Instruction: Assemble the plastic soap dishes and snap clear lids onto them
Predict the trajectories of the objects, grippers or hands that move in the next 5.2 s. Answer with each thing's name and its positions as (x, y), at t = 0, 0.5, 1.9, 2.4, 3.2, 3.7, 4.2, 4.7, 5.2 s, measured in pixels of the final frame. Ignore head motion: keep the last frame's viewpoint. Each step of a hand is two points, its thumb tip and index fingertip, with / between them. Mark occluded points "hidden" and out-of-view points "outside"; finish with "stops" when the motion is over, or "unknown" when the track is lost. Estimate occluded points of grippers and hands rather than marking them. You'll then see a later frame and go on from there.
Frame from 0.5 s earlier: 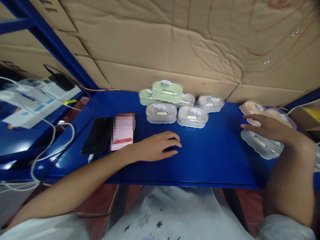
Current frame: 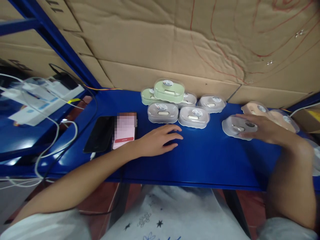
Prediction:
grey soap dish tray: (163, 114) (163, 114) (163, 114) (162, 112) (169, 119) (171, 118) (169, 115) (168, 116) (170, 117)
clear lid with sticker: (162, 110) (162, 110) (162, 110) (161, 109) (156, 110) stops
cream soap dish base: hidden hidden hidden hidden hidden (172, 130) (172, 130) (178, 137) (173, 139)
grey soap dish tray: (194, 118) (194, 118) (194, 118) (192, 128) (201, 118) stops
cream soap dish base: hidden hidden hidden hidden (194, 135) (195, 135) (208, 158) stops
grey soap dish tray: (239, 128) (231, 127) (234, 103) stops
clear lid with sticker: (241, 125) (236, 117) stops
cream soap dish base: hidden hidden (239, 136) (239, 136) (239, 136) (239, 136) (225, 133) (226, 138) (226, 138)
left hand: (177, 144)/(183, 140) (177, 144)/(180, 141) (176, 146)/(180, 145) (173, 131)/(178, 123) (170, 127)/(170, 121) (169, 124)/(170, 121) (168, 126)/(165, 126) (173, 146)/(172, 144) (168, 125)/(167, 108)
right hand: (238, 133)/(235, 116) (231, 134)/(226, 127) (205, 126)/(203, 109) (200, 133)/(194, 125) (207, 128)/(201, 121) (199, 136)/(196, 127) (225, 142)/(221, 133) (208, 126)/(204, 111) (209, 106)/(203, 99)

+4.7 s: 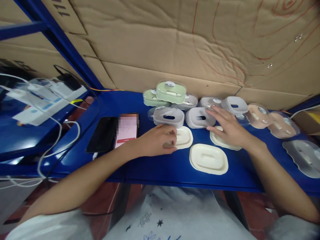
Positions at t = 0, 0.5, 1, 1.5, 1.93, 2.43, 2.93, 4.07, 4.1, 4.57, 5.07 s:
grey soap dish tray: (169, 117) (172, 119) (172, 118) (172, 119) (177, 121) (171, 133) stops
grey soap dish tray: (188, 103) (188, 103) (188, 103) (188, 103) (188, 103) (188, 103) (184, 106) (194, 112) stops
grey soap dish tray: (210, 103) (210, 105) (211, 109) (210, 105) (219, 114) (222, 118) stops
green soap dish tray: (171, 93) (171, 93) (171, 93) (171, 93) (171, 93) (171, 93) (171, 93) (179, 93) (183, 93) (198, 99) (197, 99)
clear lid with sticker: (170, 87) (170, 87) (170, 87) (170, 87) (170, 87) (170, 87) (170, 87) (179, 87) (183, 87) (199, 91) (198, 93)
green soap dish tray: (151, 98) (151, 98) (151, 98) (151, 98) (151, 98) (151, 98) (151, 98) (158, 99) (158, 99) (156, 104) (158, 104)
clear lid with sticker: (153, 93) (153, 93) (153, 93) (153, 93) (153, 93) (153, 93) (153, 93) (156, 93) (156, 94) (154, 97) (145, 96)
left hand: (175, 147)/(173, 145) (170, 126)/(169, 109) (168, 125)/(169, 111) (169, 125)/(170, 112) (172, 126)/(175, 114) (166, 116)/(165, 100) (168, 119)/(167, 110) (149, 104)/(152, 93) (149, 104)/(153, 92) (153, 105)/(152, 98) (155, 107)/(153, 106)
right hand: (208, 127)/(205, 112) (210, 108)/(204, 101) (217, 102)/(212, 103) (212, 110)/(208, 110) (204, 101)/(200, 97) (196, 99)/(192, 98) (185, 113)/(182, 108) (189, 100)/(184, 86) (189, 100)/(184, 86) (200, 99)/(205, 91) (200, 94)/(199, 94)

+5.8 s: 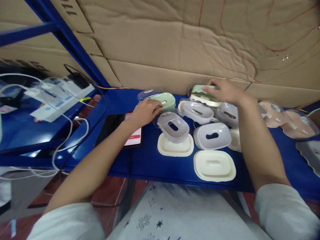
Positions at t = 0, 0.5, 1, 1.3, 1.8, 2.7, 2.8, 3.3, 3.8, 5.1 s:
grey soap dish tray: (174, 127) (174, 127) (174, 127) (174, 127) (174, 127) (174, 127) (174, 127) (178, 130) (184, 125) (184, 122)
clear lid with sticker: (165, 119) (165, 119) (171, 120) (177, 122) (165, 110) (177, 116) (177, 116) (174, 114) (167, 117) (167, 117)
cream soap dish base: (175, 146) (175, 146) (175, 146) (175, 146) (175, 146) (175, 146) (175, 146) (175, 146) (175, 146) (183, 153)
grey soap dish tray: (213, 136) (213, 136) (213, 136) (213, 136) (213, 136) (208, 131) (209, 130) (230, 112) (235, 107) (235, 107)
cream soap dish base: (214, 165) (214, 165) (214, 165) (214, 165) (214, 165) (214, 165) (214, 165) (214, 165) (216, 162) (212, 141)
grey soap dish tray: (227, 115) (227, 115) (227, 115) (227, 115) (226, 118) (233, 120) stops
green soap dish tray: (205, 93) (232, 92) (228, 96) (233, 92) stops
left hand: (162, 109)/(162, 107) (155, 98)/(160, 98) (173, 116)/(169, 115) (174, 139)/(180, 122) (171, 111)/(170, 108) (175, 127)/(178, 120) (175, 126)/(179, 114) (173, 117)/(169, 117) (182, 141)/(180, 143) (172, 167)/(187, 162)
right hand: (202, 88)/(206, 90) (233, 82)/(237, 86) (225, 90)/(223, 88) (203, 107)/(202, 95) (221, 106)/(215, 106) (203, 145)/(198, 134) (205, 144)/(199, 135) (233, 122)/(222, 114) (212, 154)/(210, 155) (208, 141)/(203, 138)

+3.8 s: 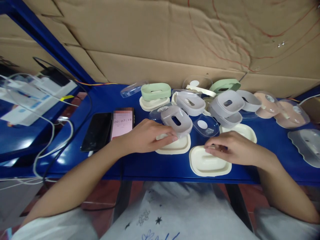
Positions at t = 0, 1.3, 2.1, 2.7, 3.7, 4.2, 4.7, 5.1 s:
grey soap dish tray: (177, 121) (176, 119) (176, 119) (176, 118) (181, 126) (175, 132) (174, 130) (174, 128)
clear lid with sticker: (160, 114) (160, 114) (160, 114) (160, 114) (160, 114) (160, 114) (158, 112) (174, 124)
cream soap dish base: (174, 144) (177, 151) (176, 143) (172, 143) (172, 143) (172, 143) hidden hidden
clear lid with sticker: (204, 125) (204, 125) (206, 117) (213, 117) stops
cream soap dish base: (210, 161) (206, 138) (219, 139) stops
left hand: (175, 138)/(175, 140) (167, 166)/(182, 159) (166, 141)/(175, 142) (166, 126)/(175, 121) (169, 149)/(187, 127) (170, 144)/(175, 133) (159, 119)/(159, 104) (171, 134)/(177, 119)
right hand: (208, 149)/(205, 150) (204, 136)/(198, 133) (217, 122)/(213, 120) (210, 130)/(201, 124) (195, 134)/(189, 130) (184, 149)/(178, 139) (189, 143)/(179, 137) (191, 138)/(186, 118)

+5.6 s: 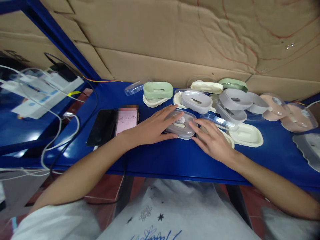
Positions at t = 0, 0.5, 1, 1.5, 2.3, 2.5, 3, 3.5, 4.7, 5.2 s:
grey soap dish tray: (179, 127) (179, 127) (186, 135) (227, 140) (292, 147) stops
clear lid with sticker: (179, 123) (179, 124) (185, 133) (234, 138) (295, 144) stops
clear lid with sticker: (219, 121) (219, 121) (219, 121) (219, 121) (219, 121) (219, 121) (219, 121) (219, 121) (207, 115) (186, 121)
cream soap dish base: (224, 139) (224, 139) (224, 139) (224, 139) (188, 141) (189, 140) (179, 132) (176, 129) (181, 138) hidden
grey soap dish tray: (196, 101) (196, 101) (196, 101) (196, 101) (196, 101) (196, 101) (195, 102) (186, 113) (180, 128) (182, 128)
left hand: (178, 138)/(185, 114) (177, 140)/(184, 116) (178, 147)/(191, 121) (182, 149)/(196, 138) (179, 151)/(190, 138) (177, 149)/(181, 138) (174, 142)/(174, 125) (169, 137)/(174, 120) (175, 140)/(176, 133) (176, 138)/(184, 114)
right hand: (194, 138)/(189, 122) (194, 139)/(186, 124) (190, 151)/(189, 128) unknown

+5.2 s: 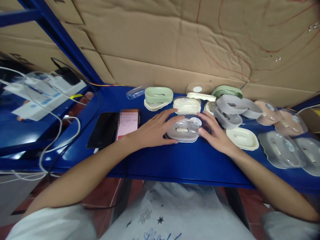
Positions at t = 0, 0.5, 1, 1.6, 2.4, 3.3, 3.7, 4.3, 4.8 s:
clear lid with sticker: (186, 125) (183, 127) (183, 129) (182, 128) (181, 129) (185, 131) (205, 120) stops
grey soap dish tray: (182, 131) (182, 133) (182, 133) (180, 133) (180, 133) (183, 135) (202, 124) (205, 122) (205, 122)
green soap dish tray: (159, 95) (159, 95) (159, 95) (159, 95) (159, 95) (159, 95) (159, 95) (164, 105) (173, 123)
cream soap dish base: (156, 106) (156, 106) (156, 106) (156, 106) (156, 106) (156, 106) (166, 110) (168, 118) (174, 134)
left hand: (175, 141)/(184, 118) (178, 146)/(185, 116) (177, 144)/(185, 117) (177, 147)/(185, 117) (176, 147)/(185, 117) (173, 124)/(176, 107) (162, 118)/(160, 115) (161, 116)/(161, 105) (165, 135)/(169, 128)
right hand: (198, 130)/(197, 115) (192, 141)/(182, 127) (189, 144)/(182, 128) (191, 141)/(181, 131) (192, 141)/(181, 132) (191, 146)/(185, 130) (207, 132)/(205, 120) (193, 143)/(183, 138) (192, 142)/(184, 132)

